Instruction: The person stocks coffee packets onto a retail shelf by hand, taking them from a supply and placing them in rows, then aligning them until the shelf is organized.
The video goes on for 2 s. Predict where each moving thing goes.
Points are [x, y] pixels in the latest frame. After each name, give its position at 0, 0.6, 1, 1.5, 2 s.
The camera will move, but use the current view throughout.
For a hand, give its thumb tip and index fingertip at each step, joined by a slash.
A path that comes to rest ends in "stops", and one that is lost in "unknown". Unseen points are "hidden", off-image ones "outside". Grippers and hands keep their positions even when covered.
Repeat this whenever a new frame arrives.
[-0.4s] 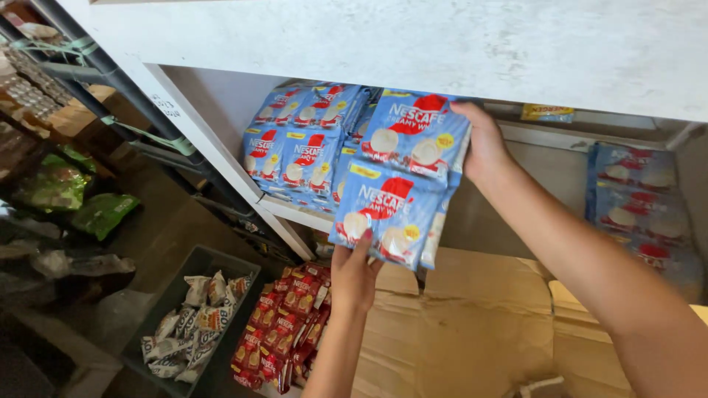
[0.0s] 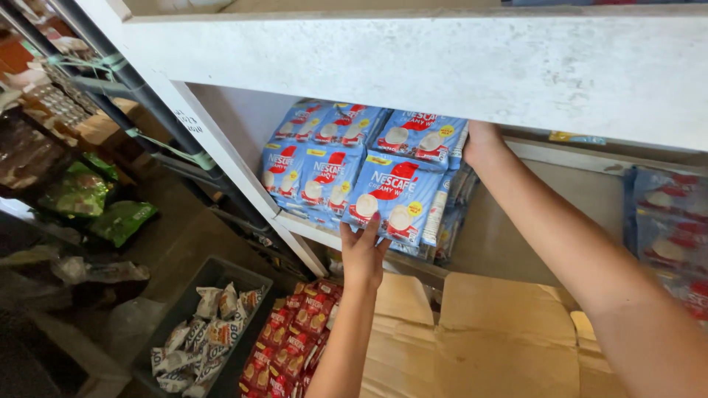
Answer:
bundle of blue Nescafe Creamy White packets: [407, 172] [397, 162] [401, 162] [403, 163] [404, 168]
left hand: [375, 218]/[352, 204] [376, 214]/[331, 203] [378, 217]/[331, 204] [386, 216]/[335, 202] [422, 216]/[386, 191]
right hand: [465, 88]/[448, 85] [449, 80]/[453, 72] [440, 88]/[448, 71] [460, 137]/[471, 118] [439, 191]/[438, 175]

